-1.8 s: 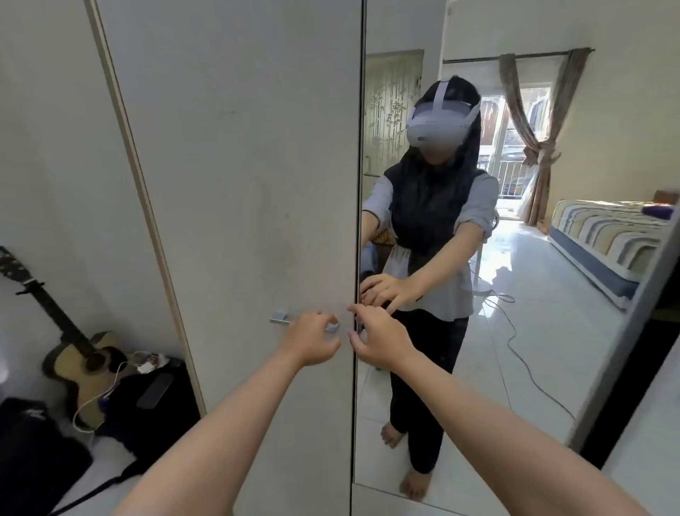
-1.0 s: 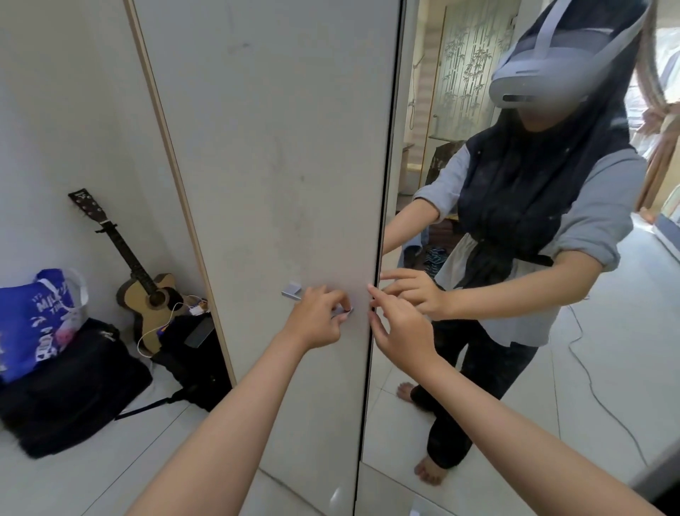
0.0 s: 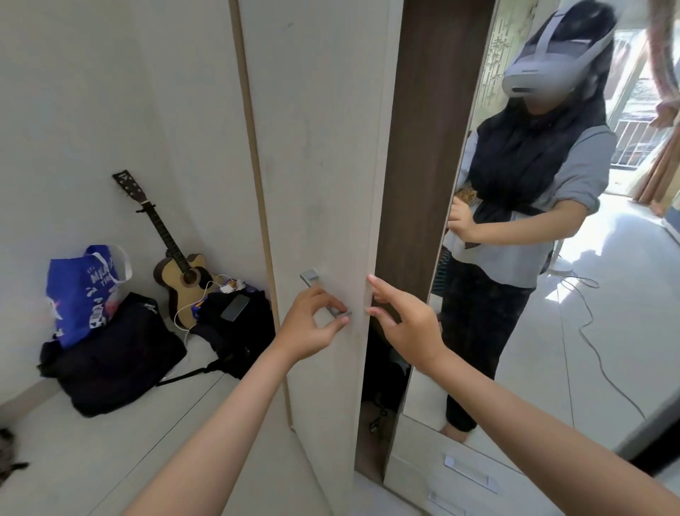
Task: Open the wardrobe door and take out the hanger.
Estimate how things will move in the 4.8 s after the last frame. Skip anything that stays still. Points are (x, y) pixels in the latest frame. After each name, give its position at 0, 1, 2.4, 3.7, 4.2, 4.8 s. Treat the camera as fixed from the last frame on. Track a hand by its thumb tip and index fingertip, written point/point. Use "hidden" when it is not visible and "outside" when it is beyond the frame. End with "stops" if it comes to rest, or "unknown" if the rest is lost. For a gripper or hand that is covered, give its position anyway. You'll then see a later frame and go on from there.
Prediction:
white wardrobe door: (322, 223) (168, 176) (108, 80) outside stops
blue plastic hanger: hidden (289, 23) (289, 23) (324, 8) (322, 8) (120, 91)
left hand: (349, 317)/(345, 313) (100, 291)/(75, 248) (174, 169)/(140, 128) (282, 28)/outside (262, 51)/(258, 19) outside
right hand: (369, 307)/(373, 272) (130, 256)/(108, 216) (188, 150)/(183, 116) (300, 41)/outside (287, 53)/outside (22, 187)/outside

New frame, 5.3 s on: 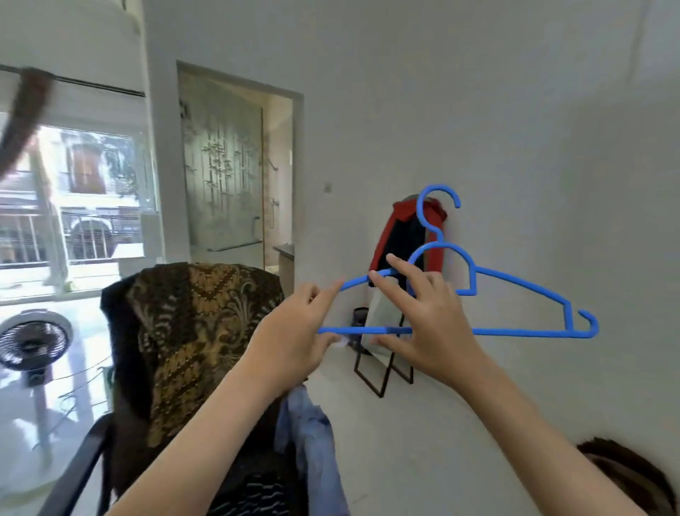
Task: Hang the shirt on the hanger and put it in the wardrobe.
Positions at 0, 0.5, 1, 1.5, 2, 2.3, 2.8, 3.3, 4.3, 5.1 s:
blue plastic hanger: (442, 291) (260, 275) (248, 266) (263, 263) (257, 273) (246, 278) (259, 272) (253, 277) (254, 280) (241, 281)
brown batik shirt: (202, 340) (202, 340) (202, 340) (202, 340) (216, 328) (218, 332) (215, 328) (218, 329) (226, 330) (215, 329)
left hand: (340, 332)/(340, 270) (187, 304)/(189, 268) (176, 292)/(169, 265) (194, 299)/(182, 280) (176, 308)/(177, 289) (167, 335)/(169, 315) (184, 284)/(173, 265) (167, 299)/(171, 288) (174, 292)/(167, 291) (168, 282)/(162, 271)
right hand: (373, 342)/(376, 275) (276, 299)/(281, 257) (262, 285)/(271, 258) (269, 283)/(284, 264) (264, 291)/(277, 273) (255, 299)/(267, 276) (266, 296)/(279, 271) (261, 303)/(274, 277) (264, 301)/(275, 277) (256, 304)/(263, 275)

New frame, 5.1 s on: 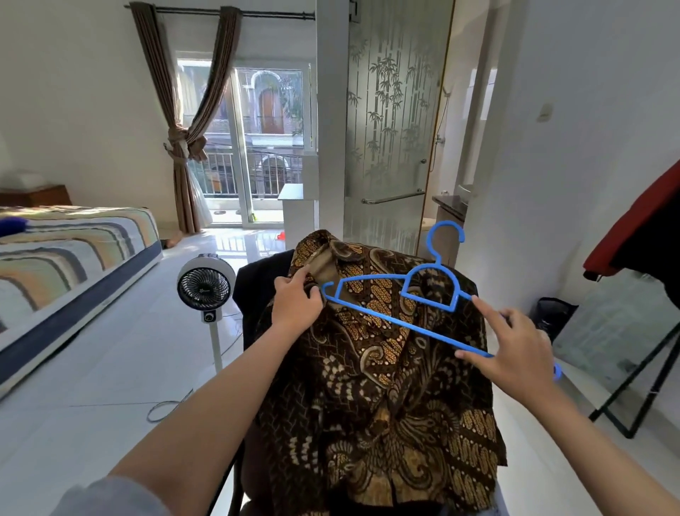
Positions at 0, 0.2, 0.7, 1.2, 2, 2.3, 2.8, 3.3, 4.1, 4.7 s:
blue plastic hanger: (429, 300) (431, 297) (397, 271) (365, 243) (364, 240) (358, 242) (335, 236) (309, 241) (326, 230) (355, 232)
brown batik shirt: (377, 378) (380, 370) (373, 371) (377, 376) (363, 403) (360, 405) (342, 391) (336, 392) (348, 406) (361, 411)
left hand: (315, 286)/(309, 264) (312, 272)/(305, 263) (282, 288)/(286, 285) (310, 217)/(337, 200) (335, 215)/(357, 202) (328, 218)/(353, 205) (302, 205)/(330, 195) (277, 208)/(303, 200) (291, 213)/(325, 194) (313, 205)/(355, 188)
right hand: (456, 357)/(476, 300) (457, 350)/(476, 297) (437, 321)/(446, 260) (409, 294)/(421, 227) (409, 289)/(429, 214) (411, 288)/(434, 227) (379, 308)/(370, 278) (439, 274)/(437, 260) (478, 280)/(465, 237) (452, 238)/(452, 222)

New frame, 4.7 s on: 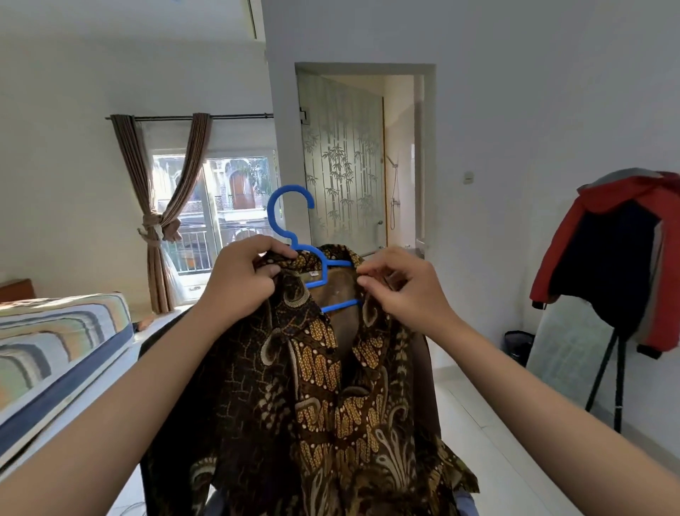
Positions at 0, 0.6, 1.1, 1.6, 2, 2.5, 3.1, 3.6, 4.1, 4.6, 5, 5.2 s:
blue plastic hanger: (297, 284) (260, 313) (132, 438) hidden hidden hidden hidden hidden hidden hidden hidden hidden
brown batik shirt: (308, 399) (275, 439) outside outside hidden hidden hidden hidden hidden hidden hidden hidden
left hand: (270, 270)/(295, 257) (189, 318)/(214, 299) outside outside unknown
right hand: (360, 281)/(357, 270) (283, 290)/(278, 283) (145, 442)/(133, 402) unknown

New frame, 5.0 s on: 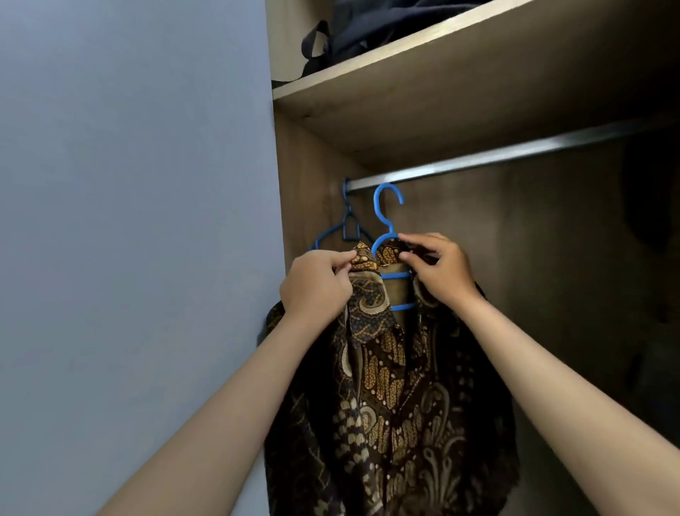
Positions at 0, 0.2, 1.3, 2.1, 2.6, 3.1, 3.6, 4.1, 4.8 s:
blue plastic hanger: (391, 273) (395, 270) (433, 226) (441, 226) stops
blue plastic hanger: (350, 235) (350, 235) (350, 235) (357, 237) (355, 237) (358, 237) (363, 238) (367, 233) (369, 225)
brown batik shirt: (388, 388) (390, 379) (429, 292) (446, 306) stops
left hand: (345, 258)/(355, 246) (351, 255)/(360, 242) (402, 216)/(408, 207) (333, 244)/(339, 228) (321, 247)/(320, 229) (312, 245)/(317, 222) (327, 259)/(323, 225) (335, 253)/(333, 225) (338, 244)/(336, 223)
right hand: (401, 254)/(398, 233) (405, 248)/(402, 228) (447, 206)/(443, 201) (360, 240)/(365, 231) (337, 263)/(335, 219) (332, 260)/(331, 218) (336, 264)/(336, 220) (342, 259)/(345, 216) (346, 251)/(349, 206)

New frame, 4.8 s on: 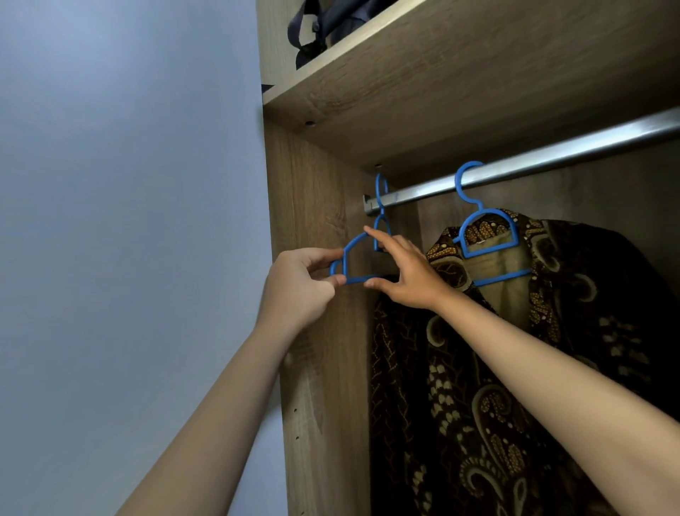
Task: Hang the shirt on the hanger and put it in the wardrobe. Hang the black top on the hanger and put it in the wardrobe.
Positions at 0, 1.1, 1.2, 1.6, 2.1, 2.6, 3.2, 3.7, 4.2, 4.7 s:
blue plastic hanger: (380, 248) (57, 398) outside hidden hidden hidden hidden hidden hidden hidden
right hand: (364, 282)/(365, 225) outside unknown

